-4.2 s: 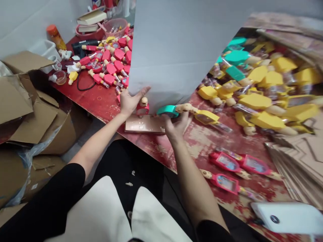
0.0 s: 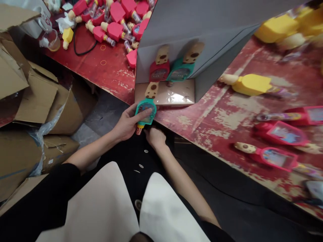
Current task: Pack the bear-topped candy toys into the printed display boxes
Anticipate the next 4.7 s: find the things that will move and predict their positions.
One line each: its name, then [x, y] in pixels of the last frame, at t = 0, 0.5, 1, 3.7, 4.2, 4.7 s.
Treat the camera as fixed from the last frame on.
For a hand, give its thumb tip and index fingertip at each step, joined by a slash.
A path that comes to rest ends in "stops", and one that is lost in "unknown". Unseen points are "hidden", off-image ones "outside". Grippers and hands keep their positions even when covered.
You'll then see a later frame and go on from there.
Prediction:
printed cardboard display box: [182, 44] [182, 44] [182, 44] hidden [196, 103] outside
teal bear-topped candy toy: [146, 112] [144, 116] [152, 127] hidden hidden [200, 55]
clear candy tube: hidden [175, 137] [186, 152] hidden hidden hidden
teal bear-topped candy toy: hidden hidden hidden outside outside [283, 78]
left hand: [153, 109]/[148, 103] [150, 104]/[141, 106] [162, 111]/[155, 113] unknown
right hand: [147, 132]/[151, 131] [169, 142]/[177, 135] [173, 148]/[167, 148] unknown

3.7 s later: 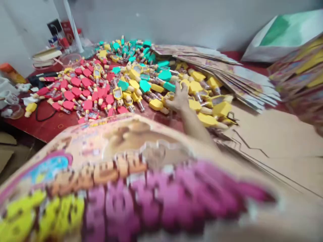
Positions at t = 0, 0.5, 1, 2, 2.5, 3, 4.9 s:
printed cardboard display box: hidden [121, 169] [113, 98] [115, 104] [119, 102] [120, 108] [118, 112]
teal bear-topped candy toy: [170, 87] [163, 109] [149, 156] [119, 143] [119, 143] hidden hidden
red bear-topped candy toy: [190, 162] [190, 162] [190, 162] [190, 162] [149, 151] [112, 140] [104, 138]
red bear-topped candy toy: [192, 201] [192, 201] [192, 201] [192, 201] [192, 201] [192, 201] [104, 146]

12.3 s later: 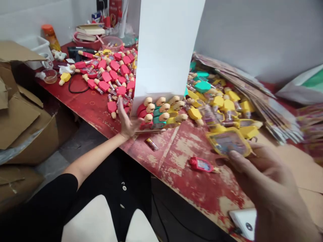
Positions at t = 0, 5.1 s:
printed cardboard display box: [163, 71] [173, 87]
left hand: [148, 114]/[128, 95] [142, 130]/[133, 119]

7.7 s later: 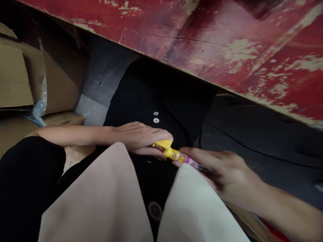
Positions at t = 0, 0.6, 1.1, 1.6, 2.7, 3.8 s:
yellow bear-topped candy toy: [163, 146] [161, 138] [159, 144] [159, 151] [169, 143] [168, 144]
left hand: [167, 160]/[167, 146] [172, 149]/[167, 137] [161, 162]/[164, 143] [159, 167]/[162, 149] [164, 154]/[163, 137] [156, 146]/[163, 134]
right hand: [182, 164]/[176, 159] [177, 151]/[173, 144] [177, 159]/[171, 151] [174, 165]/[166, 156] [180, 145]/[173, 159] [176, 144]/[176, 161]

